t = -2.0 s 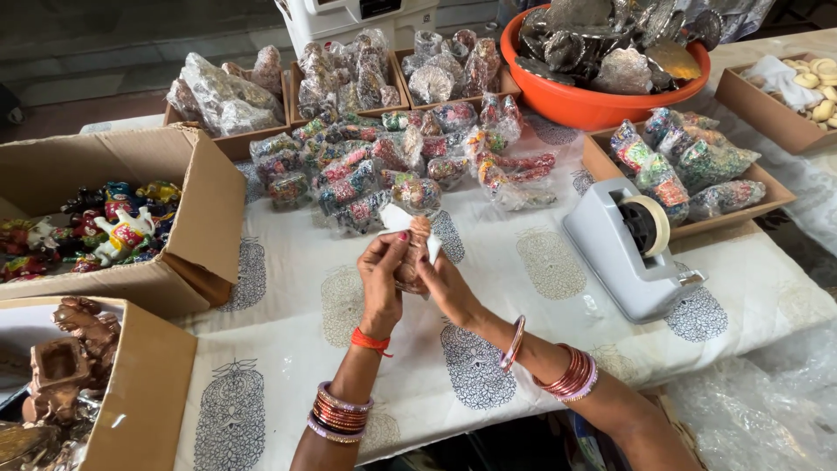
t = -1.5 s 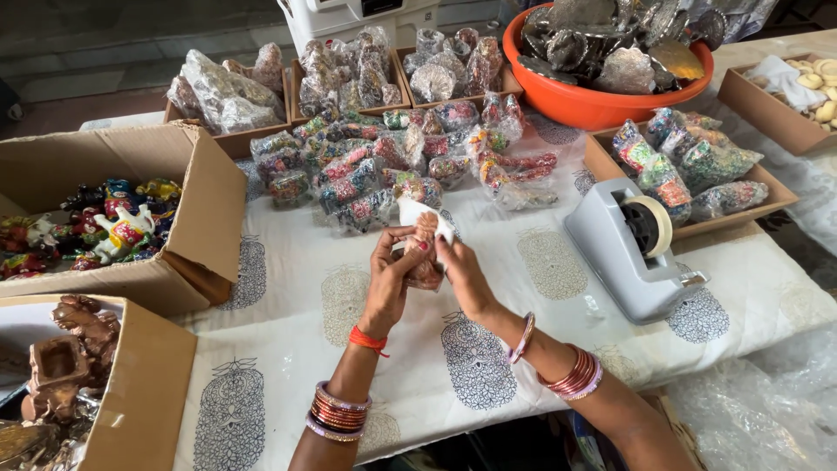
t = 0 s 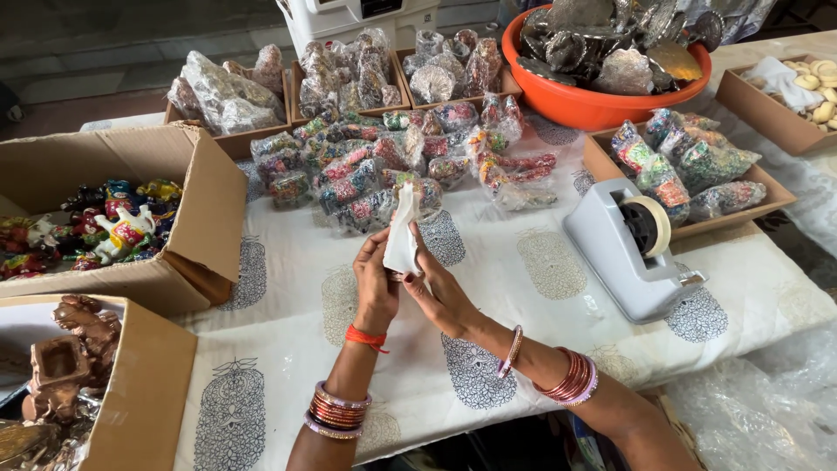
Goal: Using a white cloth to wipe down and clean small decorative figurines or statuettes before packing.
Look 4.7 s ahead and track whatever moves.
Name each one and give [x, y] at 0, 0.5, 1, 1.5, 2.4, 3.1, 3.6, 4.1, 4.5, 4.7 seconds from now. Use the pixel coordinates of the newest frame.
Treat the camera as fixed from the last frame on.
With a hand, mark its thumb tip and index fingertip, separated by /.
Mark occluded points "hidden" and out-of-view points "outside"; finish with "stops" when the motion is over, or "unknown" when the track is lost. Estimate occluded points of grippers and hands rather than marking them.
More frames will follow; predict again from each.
small copper-colored figurine: [394, 268] [408, 270] [414, 265] [421, 264] [417, 259] [400, 273] [408, 275] [408, 242] [390, 235] [412, 238]
white wiping cloth: [403, 235] [415, 224] [428, 222] [437, 216] [428, 217] [409, 226] [419, 216] [417, 219] [402, 238] [423, 221]
left hand: [386, 239]/[392, 230] [404, 243]/[408, 237] [409, 245]/[419, 242] [411, 245]/[418, 241] [411, 239]/[418, 244] [401, 240]/[421, 241] [400, 248]/[415, 252] [402, 244]/[408, 242] [389, 237]/[397, 232] [409, 245]/[417, 234]
right hand: [406, 277]/[419, 223] [415, 259]/[433, 208] [446, 230]/[432, 213] [437, 242]/[431, 219] [424, 259]/[431, 212] [408, 275]/[424, 213] [413, 262]/[433, 206] [407, 261]/[418, 214] [399, 288]/[415, 233] [418, 255]/[437, 209]

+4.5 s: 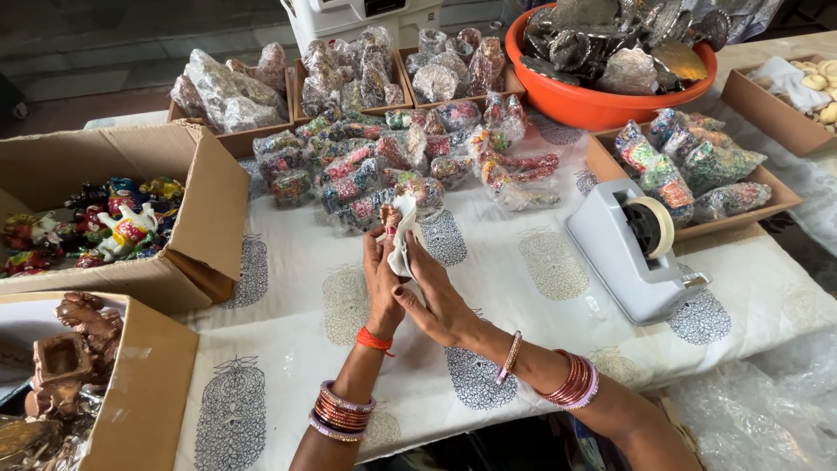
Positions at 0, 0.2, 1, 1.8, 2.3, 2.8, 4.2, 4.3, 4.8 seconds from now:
small copper-colored figurine: [391, 235] [413, 239] [415, 241] [394, 236] [397, 237] [401, 240] [383, 236] [400, 242] [379, 241]
white wiping cloth: [403, 238] [423, 222] [420, 218] [409, 249] [408, 248] [415, 245] [407, 270] [420, 265] [406, 262]
left hand: [390, 237]/[398, 233] [409, 245]/[418, 234] [422, 248]/[412, 231] [399, 239]/[388, 227] [400, 234]/[394, 224] [408, 243]/[398, 225] [396, 236]/[377, 218] [405, 239]/[391, 222] [374, 232]/[368, 215]
right hand: [400, 289]/[416, 233] [419, 255]/[437, 210] [419, 263]/[427, 219] [410, 273]/[413, 232] [412, 274]/[408, 233] [419, 268]/[408, 239] [420, 270]/[407, 247] [428, 257]/[405, 246] [423, 264]/[409, 253]

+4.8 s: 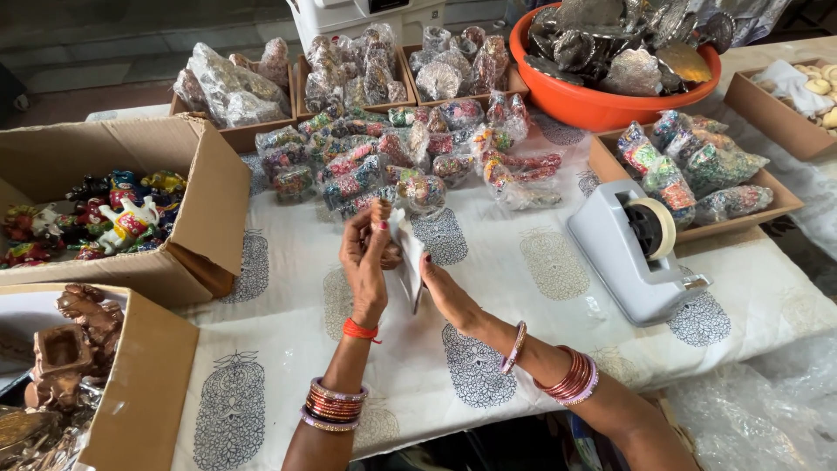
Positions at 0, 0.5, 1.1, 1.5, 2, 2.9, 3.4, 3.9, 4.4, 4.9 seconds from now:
small copper-colored figurine: [383, 235] [378, 235] [405, 244] [410, 246] [380, 242] [380, 246] [409, 252] [420, 256] [374, 252] [362, 248]
white wiping cloth: [409, 258] [406, 246] [419, 261] [420, 270] [408, 263] [417, 251] [436, 258] [442, 269] [406, 238] [390, 243]
left hand: [378, 226]/[373, 210] [382, 229]/[372, 212] [414, 242]/[402, 228] [419, 246]/[407, 227] [376, 228]/[369, 222] [367, 219]/[376, 226] [407, 235]/[407, 226] [419, 239]/[420, 230] [347, 228]/[350, 233] [362, 231]/[354, 235]
right hand: [426, 259]/[412, 249] [423, 263]/[406, 274] [429, 259]/[407, 246] [436, 250]/[408, 247] [424, 262]/[412, 252] [432, 251]/[412, 240] [447, 237]/[414, 241] [447, 236]/[415, 238] [412, 274]/[411, 237] [400, 295]/[402, 239]

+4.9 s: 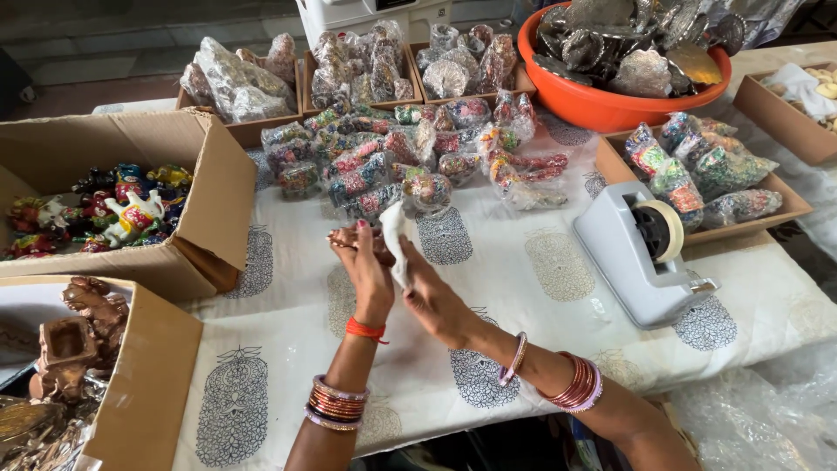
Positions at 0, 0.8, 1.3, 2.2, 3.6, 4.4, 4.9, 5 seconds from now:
small copper-colored figurine: [366, 245] [358, 242] [363, 241] [362, 237] [385, 244] [369, 251] [375, 244] [379, 243]
white wiping cloth: [395, 241] [392, 234] [396, 232] [397, 232] [411, 219] [393, 247] [404, 257] [402, 251]
left hand: [367, 228]/[358, 232] [360, 233]/[357, 240] [375, 228]/[381, 219] [370, 223]/[361, 229] [373, 230]/[385, 233] [365, 228]/[380, 226] [371, 228]/[362, 223] [374, 227]/[367, 226]
right hand: [405, 293]/[407, 236] [386, 318]/[395, 251] [390, 311]/[398, 238] [402, 290]/[405, 237] [418, 263]/[416, 220] [415, 275]/[394, 251] [410, 289]/[396, 268] [416, 279]/[401, 262]

